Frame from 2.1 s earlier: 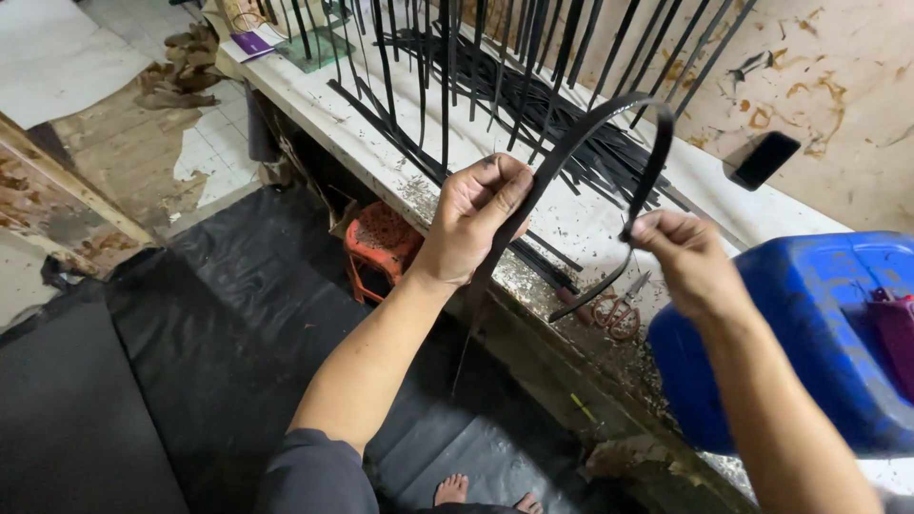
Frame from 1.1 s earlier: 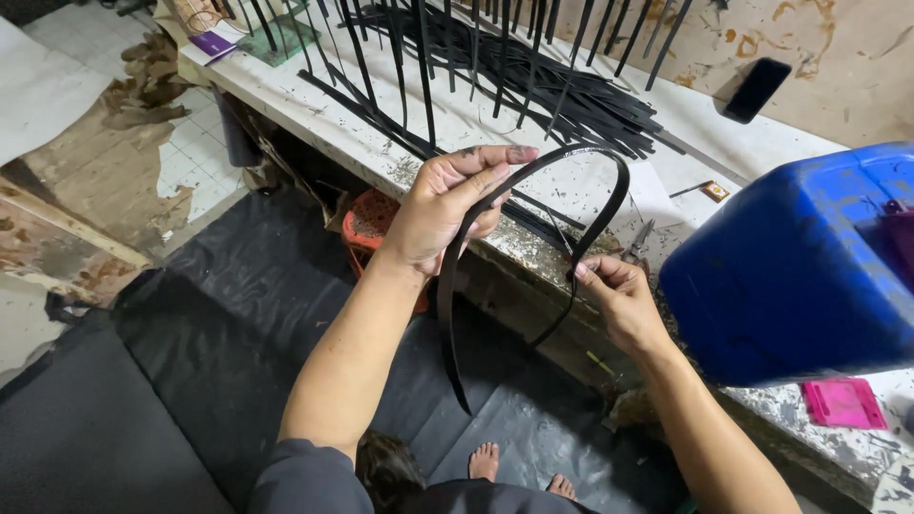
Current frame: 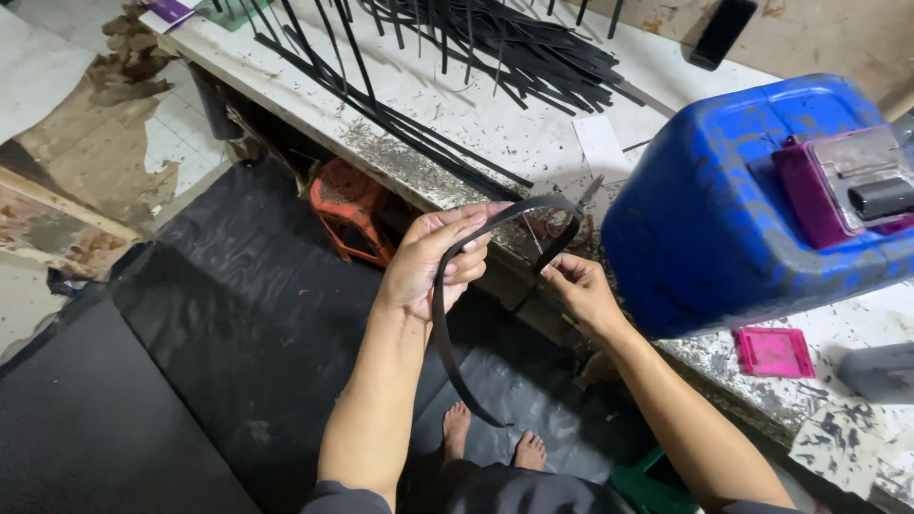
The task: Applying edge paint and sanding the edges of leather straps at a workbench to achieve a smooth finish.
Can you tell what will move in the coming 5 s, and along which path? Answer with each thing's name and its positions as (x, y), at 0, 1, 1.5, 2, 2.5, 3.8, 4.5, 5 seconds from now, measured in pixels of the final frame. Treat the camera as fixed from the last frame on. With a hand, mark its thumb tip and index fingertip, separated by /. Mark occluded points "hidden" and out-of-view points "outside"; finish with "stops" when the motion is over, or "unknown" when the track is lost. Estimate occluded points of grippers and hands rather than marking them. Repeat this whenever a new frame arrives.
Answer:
black leather strap: (500, 217) (537, 226) (552, 219) (559, 218) (564, 226) (566, 233) (557, 232) (554, 188)
thin metal applicator rod: (537, 243) (903, 254) (880, 241) (886, 241) (612, 274) (580, 255) (597, 269) (573, 279)
left hand: (483, 220)/(506, 204) (517, 236)/(547, 211) (526, 234)/(555, 210) (535, 233)/(563, 208) (555, 226)/(575, 203) (563, 230)/(582, 206) (563, 215)/(578, 192) (550, 180)/(573, 154)
right hand: (538, 265)/(538, 271) (893, 296)/(896, 279) (881, 283)/(879, 267) (881, 286)/(881, 270) (609, 319)/(606, 295) (579, 280)/(581, 261) (600, 282)/(602, 264) (583, 299)/(585, 289)

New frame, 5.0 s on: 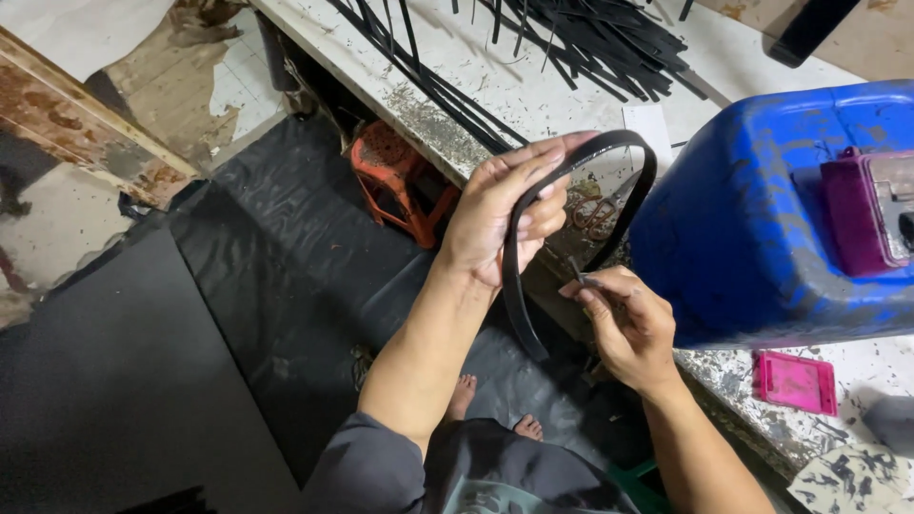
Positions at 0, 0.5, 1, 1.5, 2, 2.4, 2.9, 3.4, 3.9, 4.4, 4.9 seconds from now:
black leather strap: (560, 168) (560, 147) (529, 112) (482, 113) (425, 163) (395, 149) (238, 194) (160, 212) (157, 180) (189, 154) (225, 164)
thin metal applicator rod: (571, 267) (551, 300) (587, 270) (624, 272) (632, 318) (614, 323) (632, 289) (655, 227) (646, 207) (671, 207) (650, 212)
left hand: (556, 159)/(586, 135) (545, 145)/(585, 117) (510, 123)/(543, 80) (475, 102)/(484, 107) (429, 87)/(439, 120) (381, 78)/(393, 102) (227, 122)/(238, 46) (161, 207)/(157, 130) (151, 189)/(162, 125) (180, 160)/(194, 107) (214, 126)/(214, 85)
right hand: (579, 288)/(582, 278) (573, 306)/(564, 298) (561, 345)/(569, 319) (547, 366)/(595, 313) (553, 386)/(603, 333) (531, 372)/(579, 336) (575, 322)/(606, 297) (595, 268)/(630, 253) (577, 247)/(618, 242) (584, 243)/(629, 241) (589, 238)/(625, 244)

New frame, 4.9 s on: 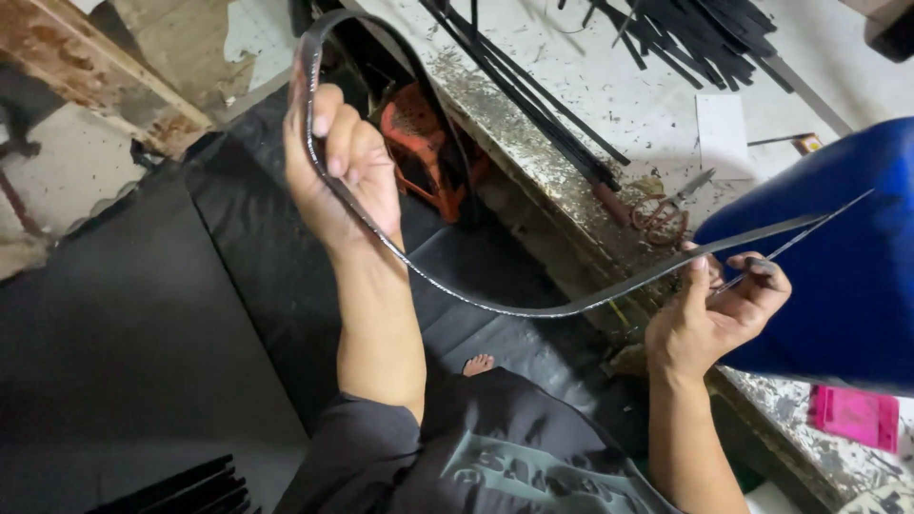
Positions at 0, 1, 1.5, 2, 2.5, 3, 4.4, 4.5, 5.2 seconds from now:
black leather strap: (314, 150) (423, 74) (458, 130) (493, 188) (530, 246) (585, 227) (566, 186) (563, 189) (536, 249)
thin metal applicator rod: (793, 240) (673, 295) (862, 487) (854, 423) (842, 409) outside hidden hidden hidden
left hand: (300, 102)/(304, 52) (405, 98)/(397, 45) unknown
right hand: (705, 258)/(753, 272) (639, 330)/(640, 321) (839, 476)/(857, 482) (849, 416)/(848, 414) (837, 406)/(836, 409) (897, 422)/outside (556, 210)/(592, 270) (552, 216)/(591, 275) (589, 338)/(591, 352)

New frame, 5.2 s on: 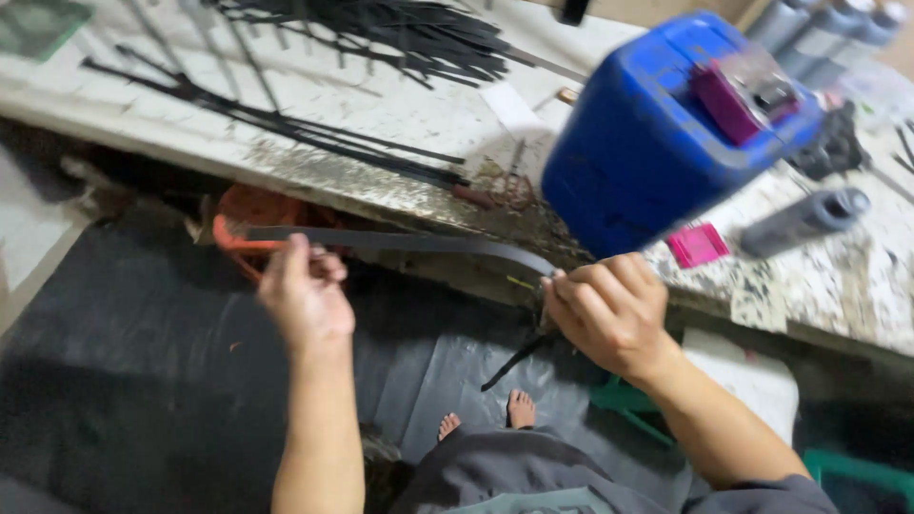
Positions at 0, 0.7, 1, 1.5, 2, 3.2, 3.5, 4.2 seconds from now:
black leather strap: (464, 246) (485, 170) (544, 171) (564, 178) (591, 193) (575, 206) (494, 217) (269, 221)
grey edge paint bottle: (803, 223) (803, 223) (803, 223) (803, 224) (798, 220) (773, 229) stops
left hand: (298, 236)/(305, 250) (530, 243)/(518, 260) (591, 250)/(573, 278) (618, 263)/(610, 300) (647, 276)/(643, 305) (597, 271)/(585, 268) (511, 283)/(508, 295) (187, 208)/(184, 217)
right hand: (553, 278)/(559, 288) (645, 300)/(657, 304) (788, 257)/(823, 255) (788, 241)/(833, 211) (764, 236)/(793, 192) (600, 266)/(637, 250) (495, 246)/(526, 253) (329, 251)/(355, 265)

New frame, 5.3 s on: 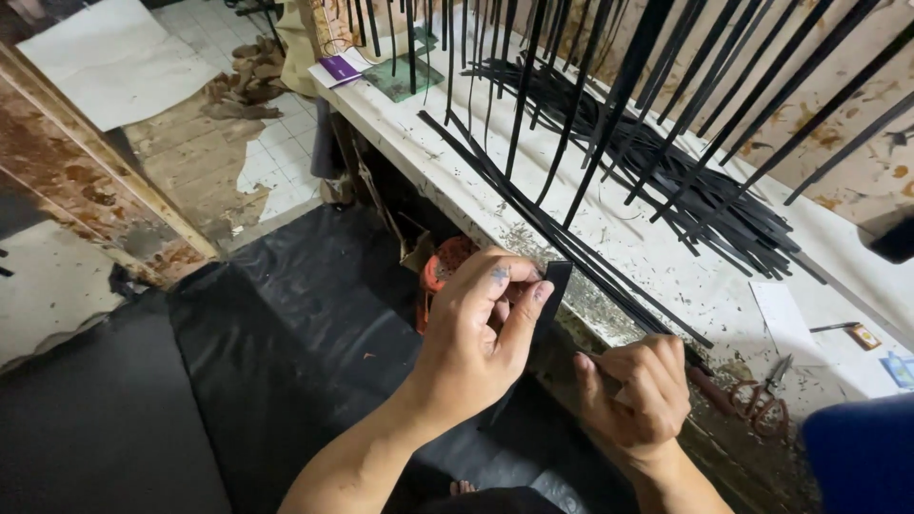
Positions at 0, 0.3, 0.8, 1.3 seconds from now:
black leather strap: (550, 300) (460, 243) (218, 201) (55, 277)
thin metal applicator rod: (588, 358) (534, 315) (319, 318) (131, 407)
left hand: (543, 290)/(538, 287) (450, 233)/(449, 237) (217, 185)/(237, 184) (79, 230)/(94, 228)
right hand: (582, 352)/(603, 376) (534, 301)/(550, 328) (322, 305)/(331, 333) (107, 424)/(126, 447)

